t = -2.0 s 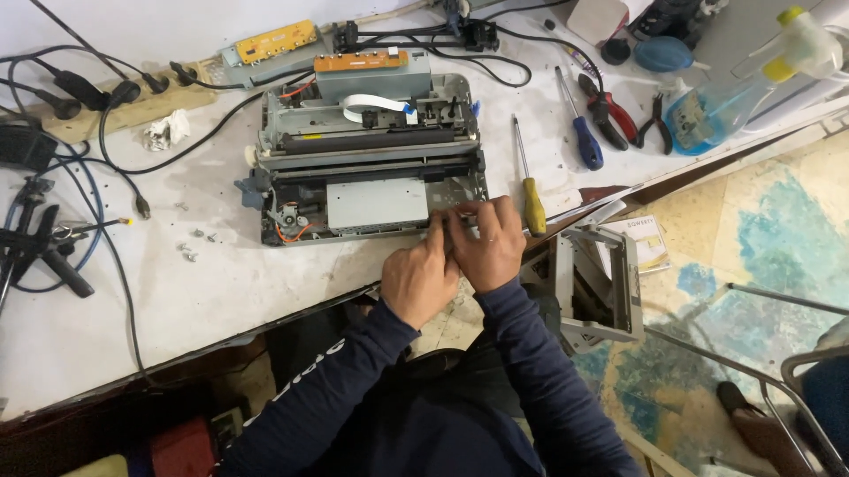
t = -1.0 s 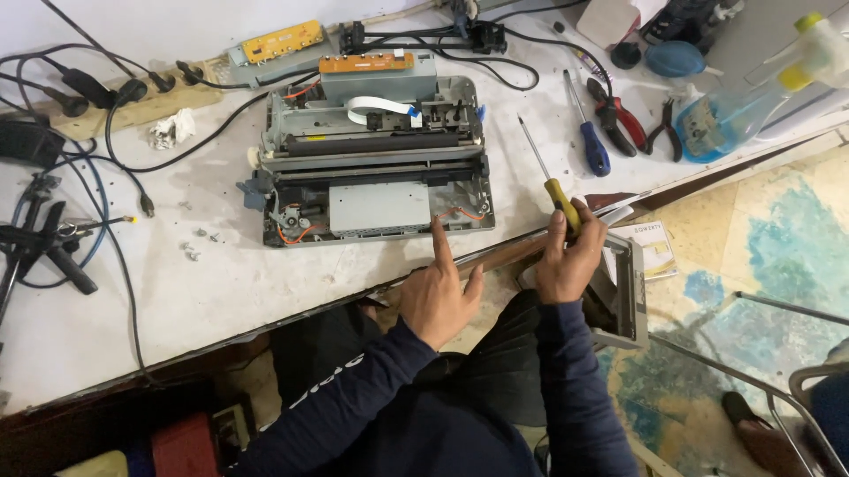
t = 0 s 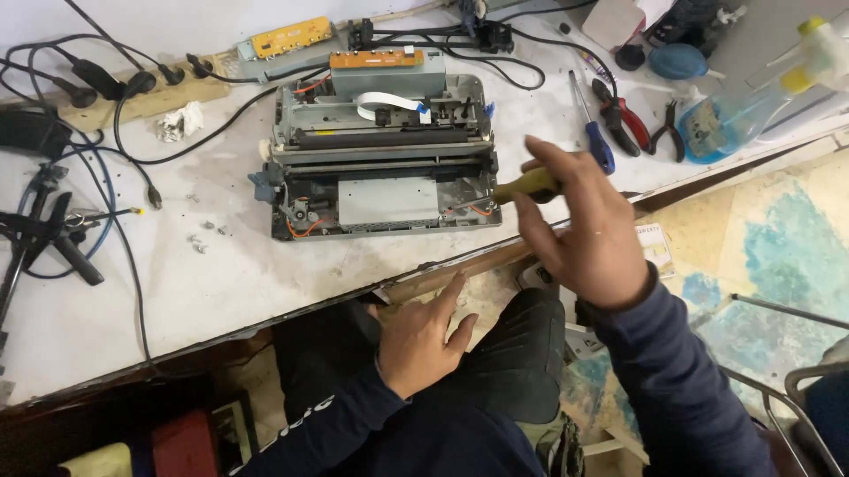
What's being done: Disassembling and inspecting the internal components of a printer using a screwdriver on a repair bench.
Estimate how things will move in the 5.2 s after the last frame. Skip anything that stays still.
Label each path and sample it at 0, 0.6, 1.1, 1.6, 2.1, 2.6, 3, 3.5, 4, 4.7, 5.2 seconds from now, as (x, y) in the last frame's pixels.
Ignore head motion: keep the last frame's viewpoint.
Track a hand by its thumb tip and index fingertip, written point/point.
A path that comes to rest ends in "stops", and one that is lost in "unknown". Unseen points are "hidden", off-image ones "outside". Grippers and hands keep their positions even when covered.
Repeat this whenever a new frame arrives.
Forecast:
yellow-handled screwdriver: (511, 191) (485, 192) (489, 191) (493, 189) (497, 188) (502, 166) (527, 172) (591, 243) (582, 289) (535, 306) (576, 240)
left hand: (474, 317)/(463, 273) (467, 320)/(457, 274) (458, 308)/(449, 263) (405, 241)/(393, 206) (388, 261)/(380, 228) (400, 241)/(396, 215) (442, 236)/(436, 204) (442, 259)/(453, 245) (410, 273)/(424, 278) (402, 265)/(413, 271) (461, 304)/(472, 312)
right hand: (522, 194)/(537, 146) (484, 200)/(487, 148) (437, 222)/(391, 179) (450, 204)/(436, 167) (506, 201)/(507, 151) (525, 183)/(531, 131) (561, 192)/(582, 129) (653, 263)/(704, 206) (659, 309)/(704, 254) (562, 328)/(623, 319) (597, 258)/(647, 222)

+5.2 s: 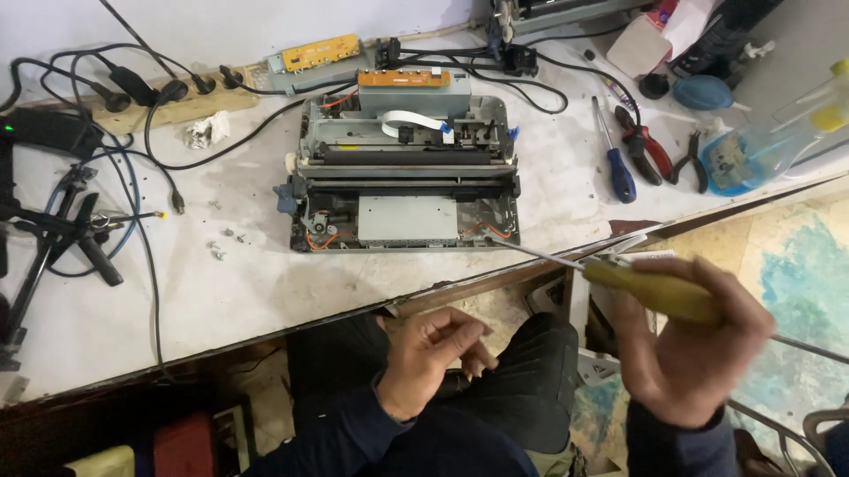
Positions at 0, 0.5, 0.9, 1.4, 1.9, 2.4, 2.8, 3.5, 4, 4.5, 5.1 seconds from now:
yellow-handled screwdriver: (604, 273) (516, 237) (508, 231) (498, 217) (489, 203) hidden hidden hidden (494, 206) (508, 217) (653, 203)
left hand: (478, 328)/(489, 336) (478, 345)/(470, 338) (477, 343)/(469, 332) (450, 308)/(447, 303) (465, 237)/(459, 211) (485, 225)/(492, 228) (474, 219)/(480, 220) (424, 235)/(417, 188) (275, 255)/(256, 238) (295, 256)/(278, 229) (302, 256)/(286, 232)
right hand: (623, 292)/(678, 260) (514, 247)/(523, 204) (508, 241)/(503, 196) (488, 237)/(424, 216) (466, 219)/(489, 173) (466, 192)/(480, 144) (462, 192)/(470, 145) (465, 192)/(495, 173) (455, 199)/(495, 170) (492, 207)/(521, 192) (653, 233)/(654, 213)

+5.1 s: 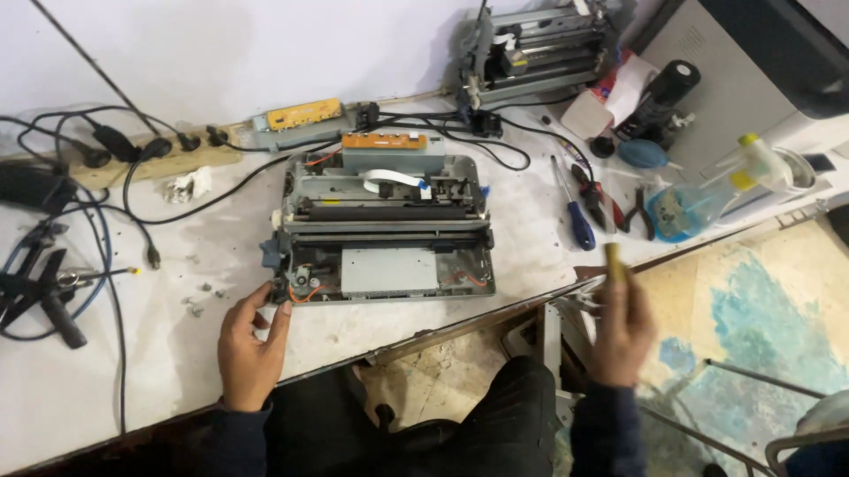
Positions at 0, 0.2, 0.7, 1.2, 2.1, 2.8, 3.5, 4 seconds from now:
yellow-handled screwdriver: (613, 254) (540, 249) (518, 248) stops
black power cable: (239, 186) (239, 186) (239, 186) (515, 125) (516, 172) (501, 174) (482, 126) (459, 64)
right hand: (616, 282)/(615, 263) (550, 278)/(569, 256) (577, 223)/(590, 219) (577, 178)/(590, 181) (551, 227)/(536, 198) (531, 267)/(529, 248) (552, 123)/(548, 116) outside

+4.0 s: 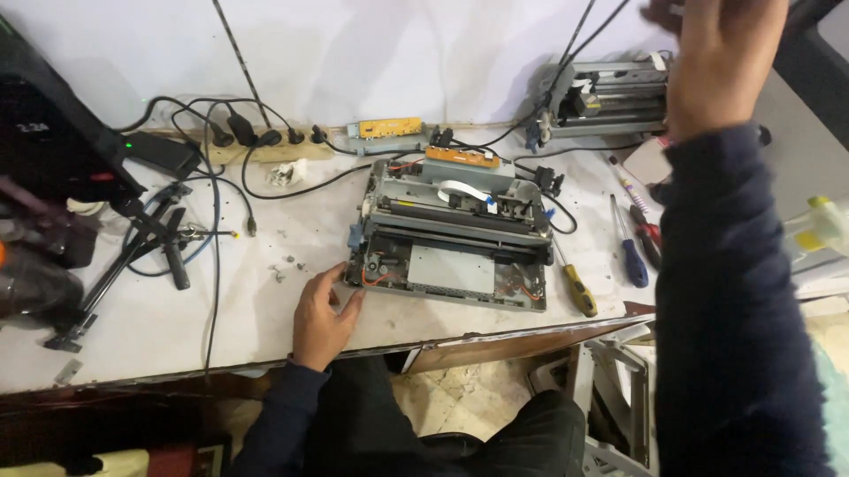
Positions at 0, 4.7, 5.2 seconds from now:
black power cable: (544, 99) (304, 323) (302, 335)
right hand: outside (423, 139)/(442, 130) (372, 184)/(401, 197)

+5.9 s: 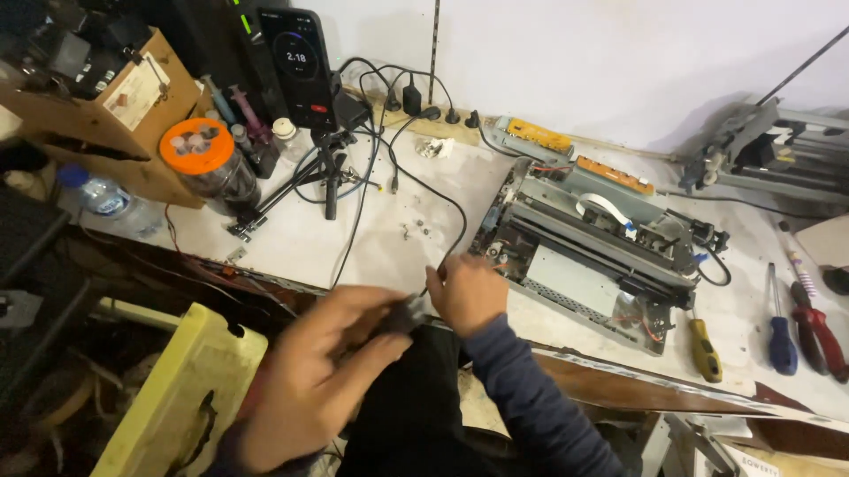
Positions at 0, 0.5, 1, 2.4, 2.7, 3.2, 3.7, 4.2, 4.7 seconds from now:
black power cable: (459, 232) (457, 240) (471, 240) (493, 230) (478, 232) (489, 230) (497, 223) (461, 241) (469, 252)
left hand: (399, 343)/(408, 302) (457, 284)/(457, 278) (467, 275)/(464, 279) (465, 280)/(465, 267) (465, 285)/(458, 279) (469, 279)/(459, 284) (459, 270)/(448, 271) (362, 232)/(355, 238) (351, 251)/(346, 247)
right hand: (430, 269)/(450, 278) (517, 378)/(526, 391) (553, 400)/(558, 415) (565, 405)/(566, 415) (569, 408)/(569, 418) (576, 408)/(578, 419) (580, 408)/(580, 417) (577, 409)/(580, 421) (658, 381)/(662, 380)

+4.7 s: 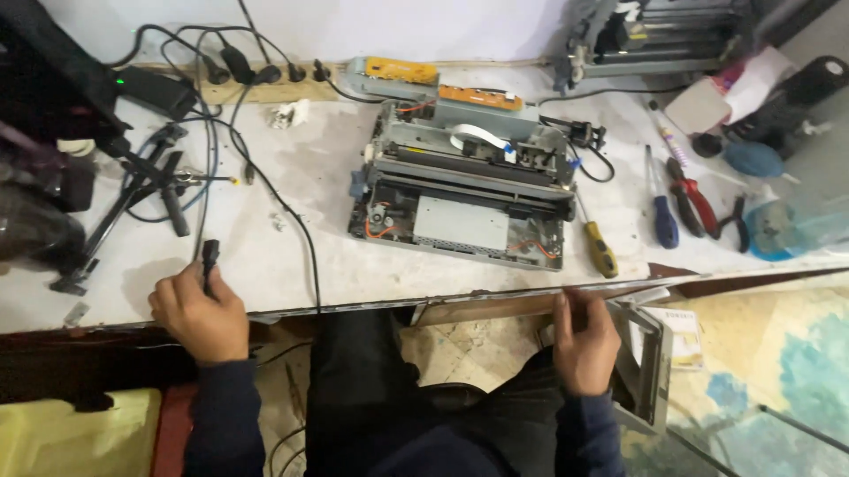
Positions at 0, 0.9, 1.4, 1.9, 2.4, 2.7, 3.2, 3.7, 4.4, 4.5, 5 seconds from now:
open grey printer chassis: (467, 182) (437, 208) (458, 273) (451, 298) (459, 292) (465, 268) (465, 233) (470, 230) (465, 226) (463, 220) (458, 204)
left hand: (209, 269)/(199, 268) (415, 319)/(408, 293) (404, 366)/(403, 321) (368, 360)/(365, 324) (304, 251)/(357, 263) (304, 163)/(360, 203) (321, 113)/(375, 152) (225, 221)/(297, 206) (398, 327)/(354, 282) (383, 312)/(345, 274) (343, 255)/(352, 244)
right hand: (561, 299)/(566, 296) (502, 323)/(497, 321) (453, 421)/(454, 384) (576, 311)/(533, 306) (566, 400)/(492, 370) (519, 376)/(456, 350) (459, 334)/(416, 343) (438, 360)/(426, 332) (557, 296)/(566, 290) (556, 296)/(561, 295) (570, 289)/(576, 298)

